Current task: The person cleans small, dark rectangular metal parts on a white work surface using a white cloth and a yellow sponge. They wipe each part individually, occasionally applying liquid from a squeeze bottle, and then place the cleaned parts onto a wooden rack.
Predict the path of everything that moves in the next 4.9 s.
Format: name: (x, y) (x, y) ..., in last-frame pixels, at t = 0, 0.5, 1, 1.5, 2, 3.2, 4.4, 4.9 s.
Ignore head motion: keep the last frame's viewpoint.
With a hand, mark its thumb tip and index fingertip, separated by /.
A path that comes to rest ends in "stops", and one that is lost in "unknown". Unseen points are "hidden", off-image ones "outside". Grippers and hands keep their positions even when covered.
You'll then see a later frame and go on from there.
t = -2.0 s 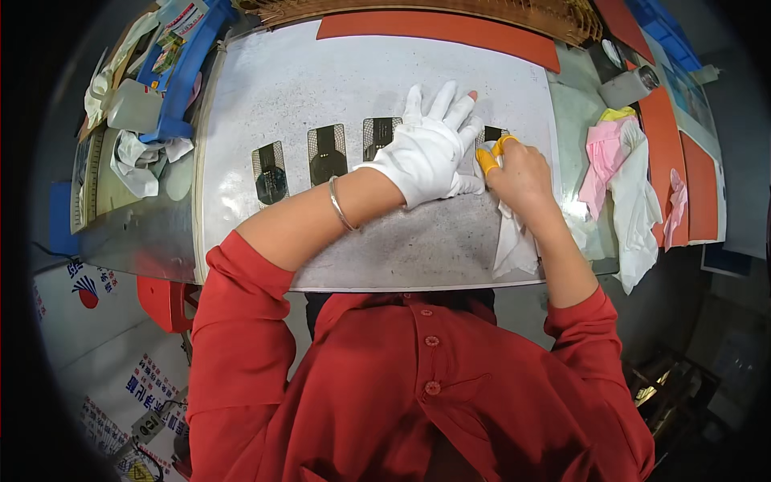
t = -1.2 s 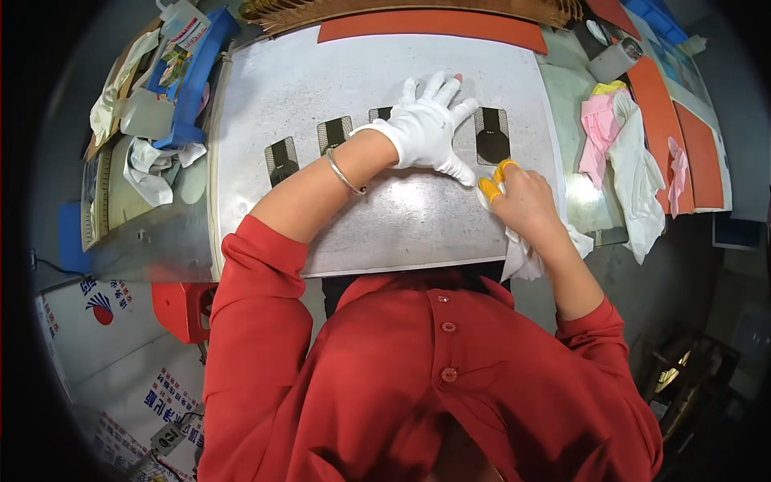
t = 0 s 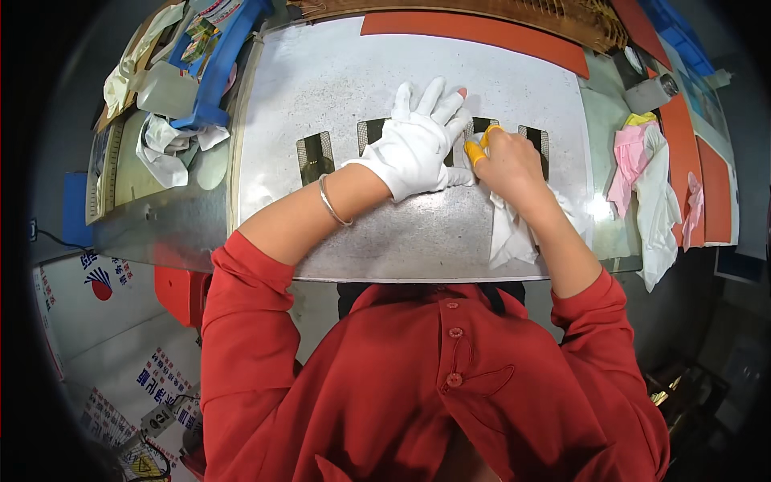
white cloth with round wiping pad: (510, 229) (512, 266) (496, 198) (480, 194) (479, 233) (438, 186) (425, 224) (387, 185)
left hand: (468, 175)/(467, 111) (455, 198)/(464, 110) (418, 181)/(403, 108) (420, 174)/(410, 106) (420, 181)/(418, 109) (376, 177)/(355, 110) (319, 193)/(293, 124) (322, 190)/(295, 133)
right hand: (480, 155)/(492, 151) (474, 194)/(492, 192) (454, 127)/(465, 123) (439, 125)/(449, 120) (434, 162)/(451, 161) (387, 124)/(397, 117) (350, 162)/(374, 152) (324, 137)/(338, 129)

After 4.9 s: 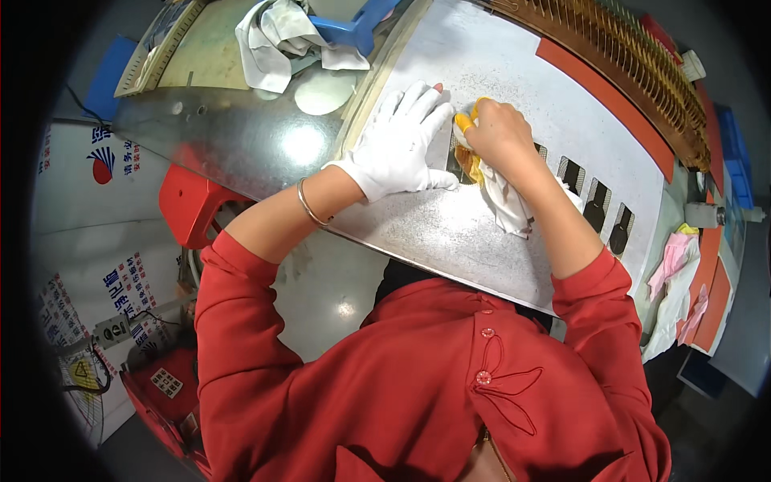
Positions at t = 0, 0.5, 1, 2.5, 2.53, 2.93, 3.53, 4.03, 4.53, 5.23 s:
white cloth with round wiping pad: (506, 200) (497, 246) (535, 320) (617, 337) stops
dark gold rectangular metal plate: (541, 154) (541, 154) (541, 154) (541, 154) (541, 154) (541, 154) (541, 154) (541, 154) (523, 178) (524, 199)
dark gold rectangular metal plate: (570, 178) (570, 178) (570, 178) (570, 178) (570, 178) (567, 189) (563, 203) (564, 219) (569, 193) (569, 193)
dark gold rectangular metal plate: (596, 205) (596, 205) (596, 205) (587, 219) (586, 221) (605, 222) (598, 214) stops
left hand: (450, 178)/(448, 108) (442, 190)/(456, 112) (469, 189)/(491, 101) (584, 238)/(615, 198) (584, 239)/(613, 203) (599, 242)/(625, 207) (547, 215)/(585, 171) (555, 226)/(583, 196) (507, 197)/(544, 138) (516, 209)/(543, 175)
right hand: (468, 127)/(479, 126) (461, 167)/(466, 167) (499, 288)/(505, 273) (642, 307)/(639, 300) (642, 307)/(639, 300) (642, 305)/(639, 299) (642, 306)/(641, 296) (643, 304)/(642, 294) stops

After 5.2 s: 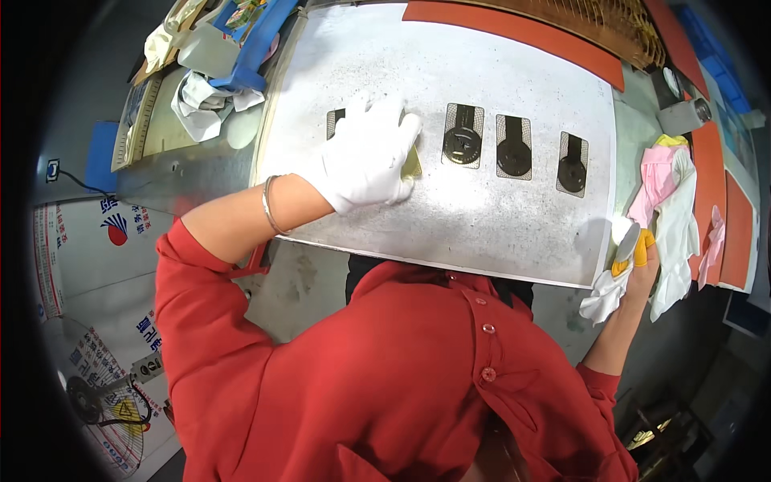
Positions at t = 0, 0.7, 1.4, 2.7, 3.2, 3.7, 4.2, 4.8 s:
white cloth with round wiping pad: (606, 289) (615, 285) (628, 263) stops
dark gold rectangular metal plate: (336, 124) (346, 147) (329, 146) stops
dark gold rectangular metal plate: (411, 159) (401, 138) stops
left hand: (402, 171)/(417, 128) (343, 174)/(360, 117) (314, 169)/(310, 103) (324, 92)/(351, 92) (365, 91)/(374, 83) (361, 106)/(368, 87) (424, 88)/(436, 79) (427, 90)/(441, 82)
right hand: (639, 238)/(633, 229) (633, 225)/(632, 226) (645, 192)/(645, 192) stops

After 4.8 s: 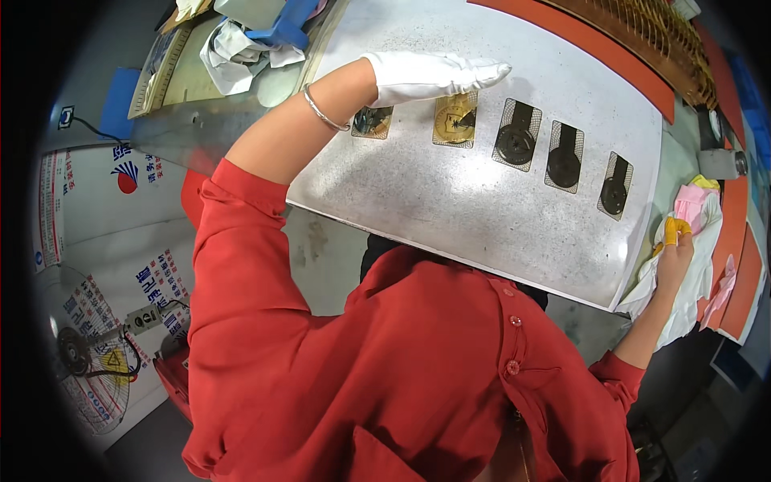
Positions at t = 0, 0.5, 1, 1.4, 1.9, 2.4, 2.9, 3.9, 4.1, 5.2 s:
left hand: (503, 82)/(508, 75) (582, 119)/(557, 95) (588, 123)/(580, 107) (627, 146)/(597, 117) (623, 140)/(602, 116) (643, 152)/(619, 129) (622, 149)/(606, 137) (666, 164)/(636, 141) (679, 185)/(654, 160) (598, 92)/(598, 27)
right hand: (670, 223)/(668, 222) (665, 220)/(666, 220) (665, 218)/(664, 219) (663, 216)/(661, 219) (664, 217)/(661, 218) (662, 219)/(661, 220) (660, 217)/(659, 218) (659, 218)/(660, 219) (660, 217)/(659, 218) (694, 232)/(689, 223)

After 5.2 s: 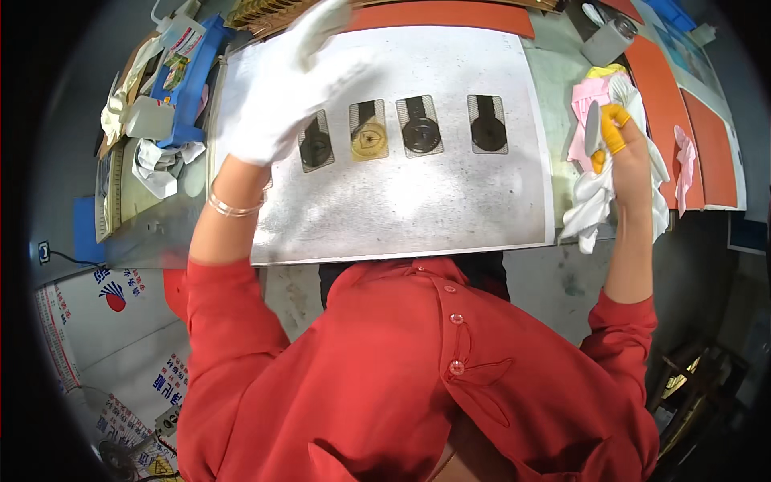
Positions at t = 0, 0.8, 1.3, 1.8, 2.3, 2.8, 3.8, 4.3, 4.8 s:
white cloth with round wiping pad: (588, 202) (209, 58) (176, 69) (183, 65) (168, 71) (624, 258) (615, 253) (532, 162) (526, 172)
left hand: (363, 60)/(352, 8) (161, 115)/(143, 116) (169, 112)/(152, 113) (171, 115)/(155, 114) (165, 119)/(147, 117) (550, 92)/(565, 64) (548, 77)/(544, 26) (474, 158)/(454, 99) (480, 149)/(460, 85)
right hand: (596, 118)/(587, 113) (145, 45)/(144, 54) (135, 52)/(131, 67) (142, 48)/(136, 59) (132, 41)/(126, 57) (635, 166)/(629, 165) (629, 184)/(634, 177) (493, 97)/(496, 93) (487, 103)/(495, 101)

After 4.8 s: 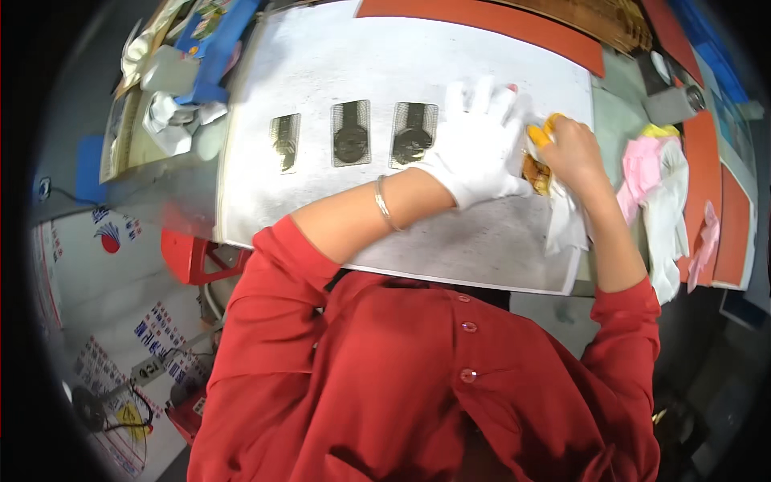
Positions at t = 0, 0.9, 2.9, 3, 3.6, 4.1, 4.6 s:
white cloth with round wiping pad: (564, 217) (554, 282) (496, 196) (490, 188) (469, 205) (469, 263) (429, 166)
left hand: (528, 184)/(526, 112) (517, 207)/(538, 116) (398, 172)/(392, 96) (401, 172)/(395, 98) (408, 161)/(411, 92) (387, 175)/(402, 90) (351, 166)/(335, 95)
right hand: (545, 137)/(553, 135) (538, 213)/(554, 211) (444, 116)/(461, 114) (440, 107)/(456, 105) (424, 128)/(440, 128) (420, 190)/(435, 188) (373, 100)/(384, 91)

